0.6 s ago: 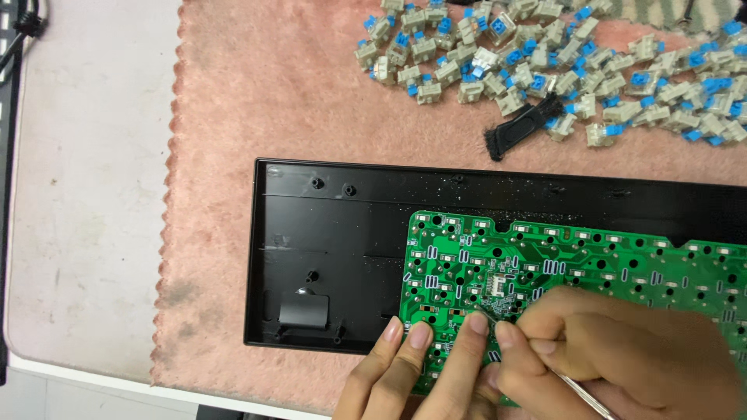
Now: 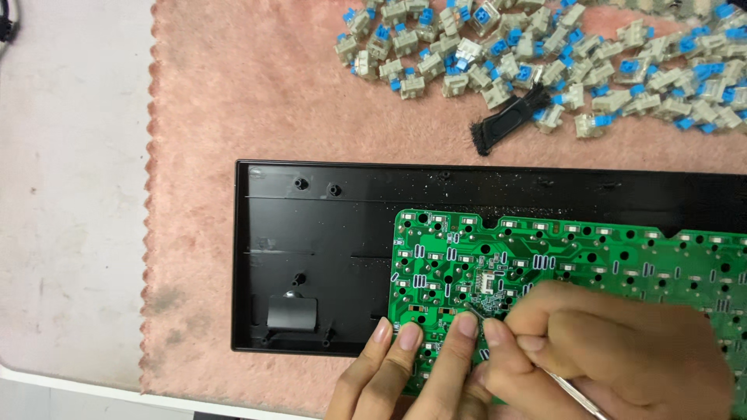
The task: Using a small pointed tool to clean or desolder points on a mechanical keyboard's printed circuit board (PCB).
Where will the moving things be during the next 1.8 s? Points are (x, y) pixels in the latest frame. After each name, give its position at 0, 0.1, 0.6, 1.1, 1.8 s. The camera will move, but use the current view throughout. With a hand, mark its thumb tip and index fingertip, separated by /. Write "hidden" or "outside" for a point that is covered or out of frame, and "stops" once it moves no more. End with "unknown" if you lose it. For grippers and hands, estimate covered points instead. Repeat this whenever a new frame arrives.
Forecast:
thin pointed metal tool: (540, 365) (548, 367) (563, 377) (558, 379) (554, 373)
right hand: (491, 335)/(559, 389) (495, 335)/(564, 389) (493, 319)/(600, 383) (493, 322)/(593, 385) (494, 324)/(587, 379)

